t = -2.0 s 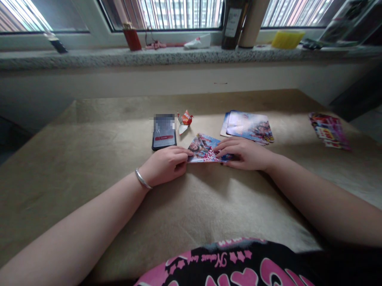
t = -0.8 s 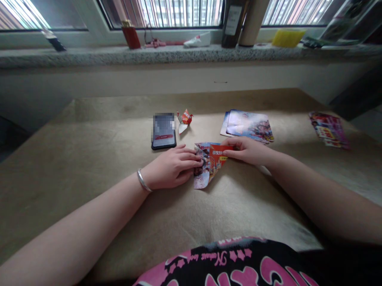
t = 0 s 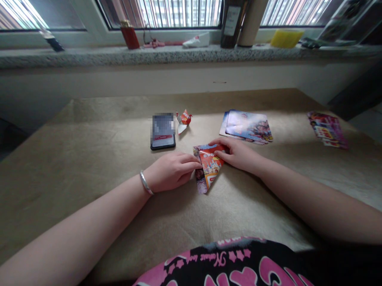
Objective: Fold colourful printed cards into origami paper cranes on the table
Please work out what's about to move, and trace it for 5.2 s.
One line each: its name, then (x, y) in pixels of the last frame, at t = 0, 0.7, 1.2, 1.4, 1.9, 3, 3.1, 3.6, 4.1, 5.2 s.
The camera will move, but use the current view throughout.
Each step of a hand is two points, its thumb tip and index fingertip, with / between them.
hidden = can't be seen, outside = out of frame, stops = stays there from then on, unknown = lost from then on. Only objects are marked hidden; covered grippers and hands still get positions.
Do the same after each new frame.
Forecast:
left hand: (192, 170)/(202, 168) (196, 170)/(208, 165) (195, 169)/(207, 162) (194, 169)/(201, 152) (191, 166)/(198, 157) (190, 162)/(195, 156) (190, 162)/(195, 156) (192, 163)/(198, 156) (195, 166)/(200, 156) (192, 168)/(202, 157)
right hand: (216, 153)/(209, 148) (214, 152)/(209, 153) (219, 167)/(205, 161) (219, 167)/(205, 162) (216, 163)/(203, 158) (212, 163)/(200, 155) (212, 162)/(200, 155) (212, 163)/(200, 155) (212, 164)/(204, 159) (220, 165)/(217, 168)

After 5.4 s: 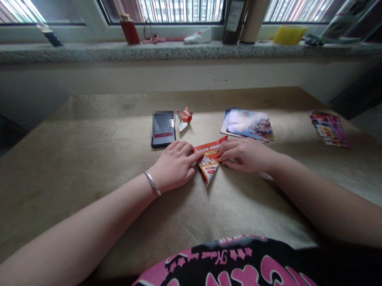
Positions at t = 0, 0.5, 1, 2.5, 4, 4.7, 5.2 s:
left hand: (194, 166)/(204, 154) (193, 166)/(204, 154) (206, 176)/(210, 154) (209, 185)/(217, 165) (210, 179)/(216, 163) stops
right hand: (225, 162)/(219, 165) (226, 164)/(222, 167) (227, 165)/(221, 167) (228, 161)/(221, 165) (233, 153)/(225, 155) (233, 147)/(228, 148) (234, 142)/(230, 141)

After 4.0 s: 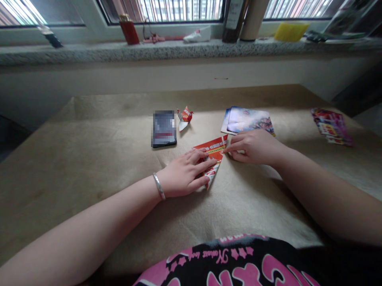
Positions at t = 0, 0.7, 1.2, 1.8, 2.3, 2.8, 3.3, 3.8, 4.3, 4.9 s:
colourful printed square paper with red back: (212, 156) (212, 156) (213, 156) (213, 156) (212, 155) (213, 156) (213, 155) (212, 155) (212, 155) (209, 146)
left hand: (210, 178)/(217, 162) (210, 178)/(217, 162) (210, 178)/(216, 162) (210, 178)/(217, 162) (210, 178)/(217, 162) (211, 179)/(217, 162) (211, 180)/(217, 161) (211, 183)/(216, 162) (209, 180)/(217, 162) (210, 187)/(216, 173)
right hand: (233, 152)/(225, 153) (233, 146)/(228, 147) (234, 141)/(230, 140) (234, 140)/(231, 139) (232, 158)/(222, 162) (231, 165)/(221, 171) (229, 169)/(220, 175) (227, 173)/(217, 179) (226, 156)/(218, 152) (227, 149)/(222, 144)

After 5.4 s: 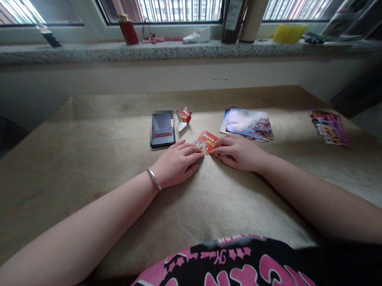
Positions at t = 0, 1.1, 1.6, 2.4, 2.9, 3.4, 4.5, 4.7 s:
left hand: (198, 165)/(205, 157) (190, 161)/(199, 157) (187, 160)/(193, 158) (174, 158)/(182, 161) (171, 158)/(178, 162) (184, 160)/(194, 156) (175, 157)/(181, 163) (172, 156)/(179, 163)
right hand: (219, 156)/(211, 155) (220, 156)/(209, 158) (223, 156)/(210, 158) (223, 156)/(210, 158) (223, 156)/(210, 159) (222, 156)/(209, 158) (248, 146)/(236, 155) (249, 147)/(239, 155)

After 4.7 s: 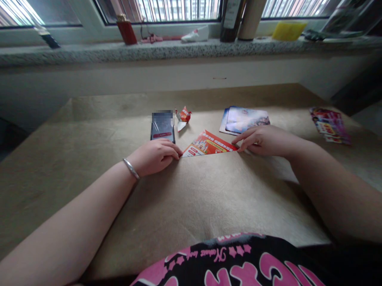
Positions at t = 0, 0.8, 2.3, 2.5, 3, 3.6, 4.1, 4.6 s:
colourful printed square paper with red back: (208, 145) (207, 144) (204, 143) (203, 144) (203, 145) (207, 153) (208, 151) (209, 149)
left hand: (171, 156)/(178, 162) (181, 158)/(187, 150) (184, 151)/(190, 134) (185, 151)/(193, 138) (188, 154)/(197, 140) (189, 157)/(202, 138) (198, 170)/(202, 168) (184, 157)/(187, 161)
right hand: (248, 146)/(238, 153) (232, 145)/(226, 145) (221, 146)/(219, 148) (220, 147)/(219, 149) (216, 154)/(218, 154) (220, 144)/(218, 147) (222, 139)/(227, 141) (231, 141)/(234, 144)

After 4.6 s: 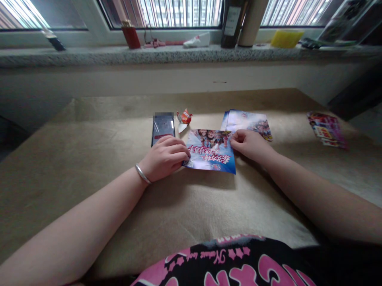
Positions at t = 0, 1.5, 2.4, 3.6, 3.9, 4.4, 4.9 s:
colourful printed square paper with red back: (209, 150) (207, 153) (205, 143) (202, 150) (201, 152) (199, 151) (198, 150)
left hand: (186, 158)/(188, 162) (181, 158)/(184, 159) (184, 153)/(193, 151) (187, 159)/(191, 154) (193, 169)/(197, 161) (195, 174)/(193, 167) (196, 176)/(199, 166)
right hand: (231, 144)/(234, 146) (229, 151)/(223, 153) (223, 145)/(225, 144) (227, 158)/(223, 160) (223, 161)/(219, 163) (221, 161)/(218, 164) (219, 161)/(216, 164)

